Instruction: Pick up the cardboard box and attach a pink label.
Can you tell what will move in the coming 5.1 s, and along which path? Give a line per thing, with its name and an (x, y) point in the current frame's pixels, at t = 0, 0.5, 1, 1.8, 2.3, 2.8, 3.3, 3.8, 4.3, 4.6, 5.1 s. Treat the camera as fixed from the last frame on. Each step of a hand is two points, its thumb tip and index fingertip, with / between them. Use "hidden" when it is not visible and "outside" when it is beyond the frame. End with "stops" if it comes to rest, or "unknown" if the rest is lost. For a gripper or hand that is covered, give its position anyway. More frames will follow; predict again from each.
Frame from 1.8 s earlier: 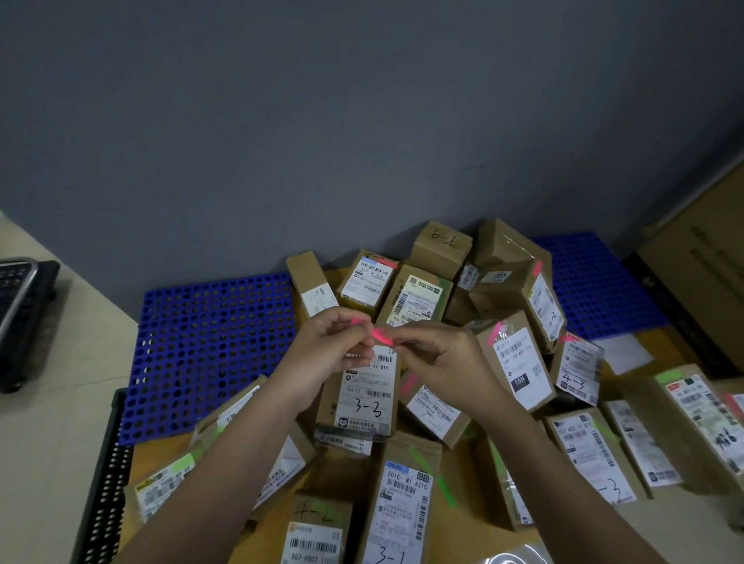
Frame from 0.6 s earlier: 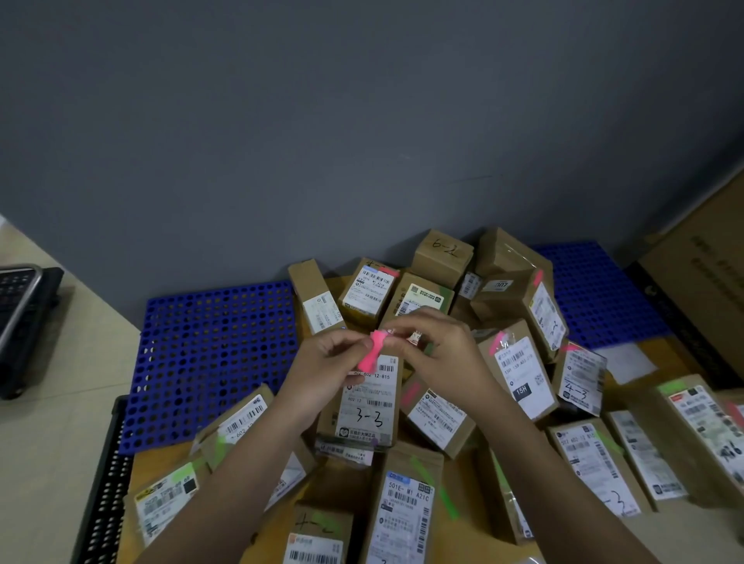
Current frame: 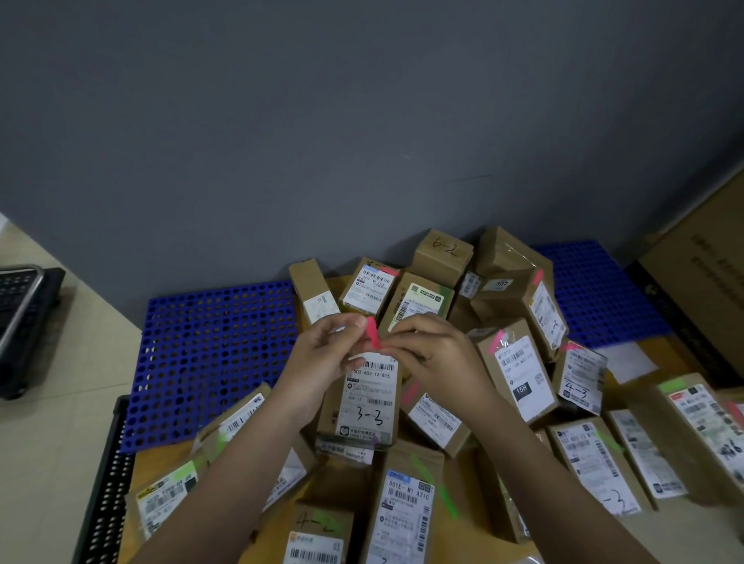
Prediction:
pink sticky tab pad: (372, 333) (371, 347) (323, 352) (346, 331) (350, 337) (346, 334) (346, 328) (342, 337) (315, 333) (320, 337) (332, 328)
left hand: (365, 322)/(369, 318) (376, 341)/(384, 334) (326, 350)/(333, 351) (349, 332)/(360, 329) (355, 339)/(362, 340) (351, 340)/(359, 342) (351, 333)/(359, 337) (344, 344)/(353, 347) (317, 337)/(326, 340) (322, 342)/(330, 343) (336, 333)/(343, 336)
right hand: (383, 346)/(377, 339) (383, 351)/(377, 345) (378, 344)/(373, 342) (374, 335)/(372, 325) (367, 337)/(365, 330) (366, 331)/(368, 315) (362, 348)/(361, 338) (384, 326)/(375, 325) (357, 334)/(362, 330) (353, 338)/(359, 329) (352, 334)/(375, 336)

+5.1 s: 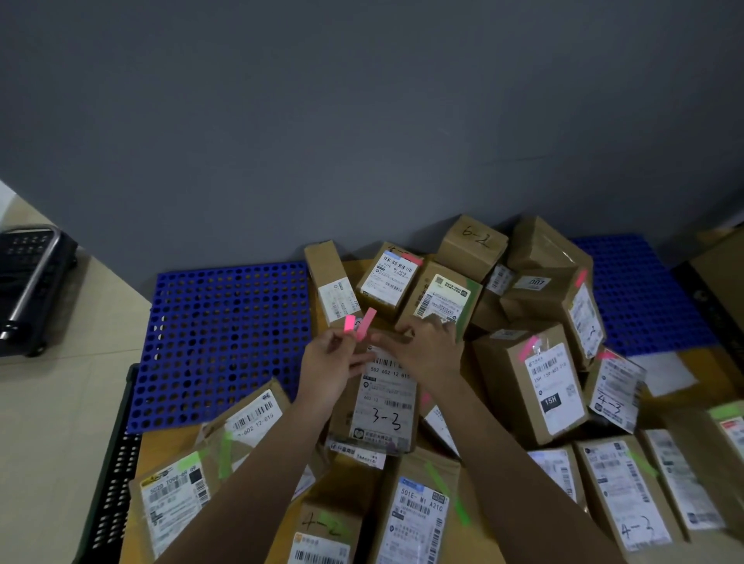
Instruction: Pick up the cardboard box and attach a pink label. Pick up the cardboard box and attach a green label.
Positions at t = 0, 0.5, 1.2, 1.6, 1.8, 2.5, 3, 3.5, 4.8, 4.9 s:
pink sticky tab pad: (349, 324) (353, 327) (398, 362) (424, 379) (439, 395) (460, 526) (454, 529) stops
long cardboard box marked 5-2: (335, 293) (335, 293) (335, 293) (335, 293) (335, 293) (335, 293) (335, 293) (334, 289) (293, 273) (293, 256)
left hand: (354, 331)/(362, 334) (357, 334)/(363, 338) (407, 354)/(418, 356) (425, 375)/(444, 372) (447, 377)/(458, 387) (489, 465)/(487, 449) (393, 364)/(383, 335) (368, 288)/(354, 278) (300, 266)/(281, 278) (307, 251)/(298, 264)
right hand: (371, 332)/(395, 333) (398, 331)/(390, 326) (408, 354)/(402, 353) (434, 360)/(429, 355) (452, 375)/(452, 359) (477, 526)/(469, 522) (473, 408)/(465, 394) (396, 291)/(404, 272) (315, 275)/(310, 264) (303, 292)/(309, 249)

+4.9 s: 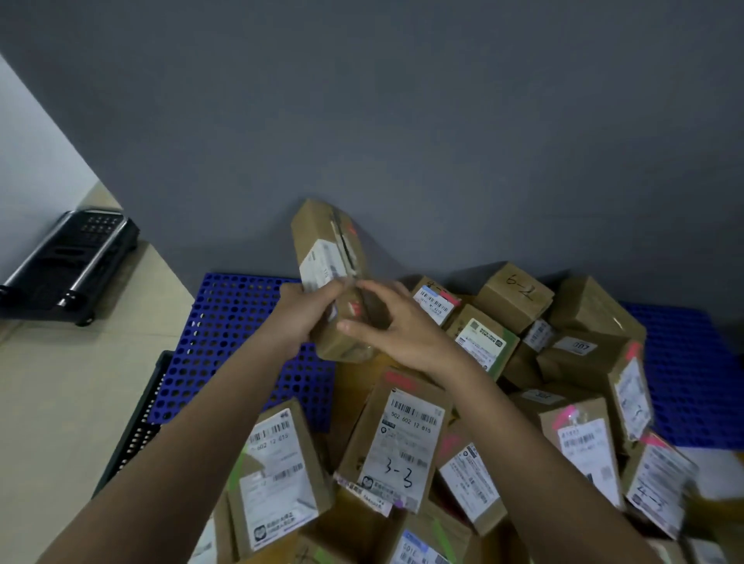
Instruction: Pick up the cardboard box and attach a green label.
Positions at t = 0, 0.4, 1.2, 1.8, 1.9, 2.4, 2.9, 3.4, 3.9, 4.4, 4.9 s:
pink label strip: (401, 380) (401, 380) (378, 316) (364, 275) (353, 265) (361, 278) stops
cardboard box marked 3-3: (396, 440) (396, 440) (396, 440) (371, 319) (359, 307) (367, 312) stops
long cardboard box marked 5-2: (335, 279) (419, 278) (512, 304) (488, 335) (477, 344) (451, 373) (419, 426) (411, 420) (407, 420) (403, 424) (405, 428)
left hand: (350, 278)/(339, 288) (423, 282)/(434, 281) (482, 380)/(438, 330) (402, 340)/(357, 266) (388, 325)/(347, 256) (374, 298)/(363, 279) (406, 394)/(415, 367) (448, 466)/(444, 391) (424, 462)/(445, 398) (427, 471)/(445, 399) (447, 482)/(471, 412)
right hand: (340, 320)/(353, 278) (483, 325)/(460, 315) (516, 389)/(585, 347) (496, 395)/(540, 362) (491, 403)/(530, 373) (466, 434)/(504, 399) (436, 496)/(475, 437) outside outside/(471, 558) outside/(478, 561) outside/(481, 557)

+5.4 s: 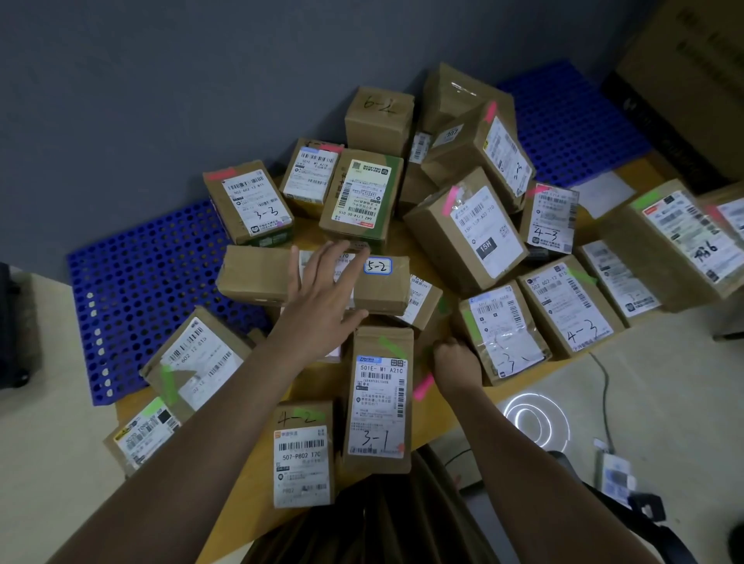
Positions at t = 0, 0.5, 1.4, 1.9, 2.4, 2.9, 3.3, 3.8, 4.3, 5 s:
long cardboard box marked 5-2: (315, 279) (313, 278) (306, 283) (306, 283) (306, 283) (316, 277) (318, 277) (318, 274) (297, 222) (276, 215)
green sticky tab pad: hidden (467, 322) (323, 246) (313, 257) (303, 270) (250, 249) (258, 252) (259, 253) (213, 212) (315, 229)
green label strip: hidden hidden hidden hidden hidden (275, 263) (275, 263) (274, 264) (281, 173) (260, 172)
left hand: (366, 305)/(365, 242) (390, 282)/(394, 273) (306, 237)/(315, 239) (294, 255)/(306, 249) (292, 266)/(302, 260) (233, 249)/(242, 254) (240, 253)/(249, 259) (242, 254)/(252, 262) (194, 213)/(201, 216) (290, 237)/(298, 228)
right hand: (445, 353)/(437, 350) (452, 300)/(447, 297) (347, 261)/(339, 255) (309, 266)/(304, 262) (299, 260)/(297, 262) (275, 276)/(283, 278) (274, 284)/(273, 272) (272, 290)/(279, 268) (291, 245)/(316, 187) (300, 234)/(291, 227)

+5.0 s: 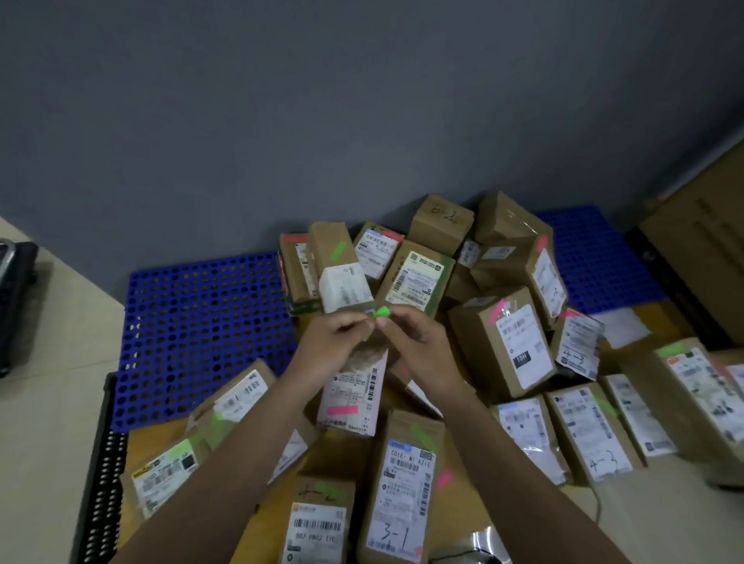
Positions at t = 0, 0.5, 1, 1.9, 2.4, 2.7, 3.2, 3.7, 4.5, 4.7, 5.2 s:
green sticky tab pad: (381, 313) (464, 449) (436, 465) stops
cardboard box with green stripe: (415, 281) (415, 281) (415, 281) (415, 281) (420, 275) (432, 250) (463, 239) (453, 213) (411, 287) (390, 282) (388, 295)
left hand: (371, 322)/(378, 315) (435, 384)/(436, 373) (434, 330)/(436, 323) (410, 257)/(393, 231) (444, 308)/(392, 257) (458, 285)/(415, 216) (461, 282)/(461, 167) (490, 232)/(437, 194) (387, 271)/(375, 249) (388, 306)/(345, 262) (373, 310)/(335, 267)
right hand: (381, 321)/(374, 313) (477, 452)/(471, 445) (480, 337)/(470, 328) (434, 241)/(448, 193) (446, 258)/(447, 218) (468, 226)/(468, 203) (508, 209)/(481, 210) (547, 242)/(508, 231) (424, 254)/(429, 279) (413, 257)/(409, 271) (425, 283)/(415, 265)

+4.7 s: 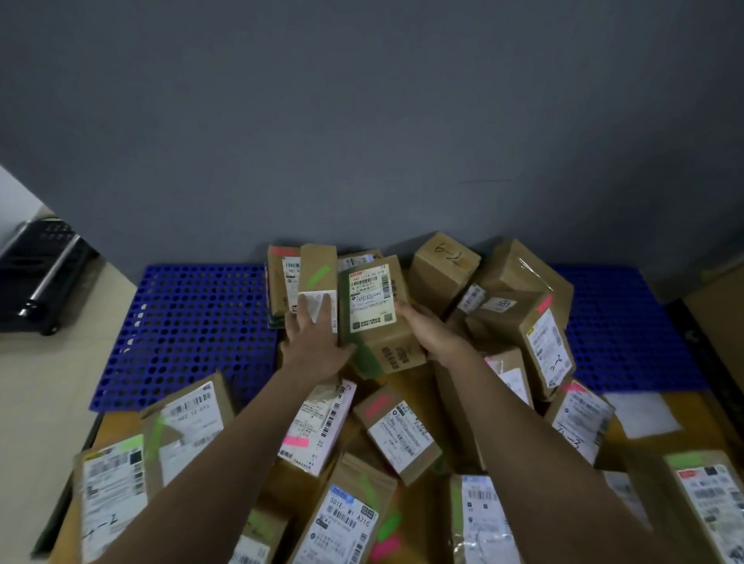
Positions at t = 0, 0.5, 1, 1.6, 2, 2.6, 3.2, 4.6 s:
green sticky tab pad: (388, 526) (388, 526) (388, 526) (393, 521) (418, 504) (408, 370) (401, 318) (386, 313)
left hand: (357, 343)/(324, 289) (342, 343)/(313, 293) (359, 377)/(359, 326) (351, 400)/(360, 360) (380, 432)/(388, 418) (413, 371)/(416, 377) (397, 321)/(402, 321) (381, 313)/(378, 308)
right hand: (392, 296)/(392, 309) (401, 325)/(396, 304) (418, 491)/(409, 491) (396, 529)/(407, 505) (405, 505)/(413, 489) (412, 392)/(420, 376) (397, 334)/(398, 325) (405, 303)/(402, 303)

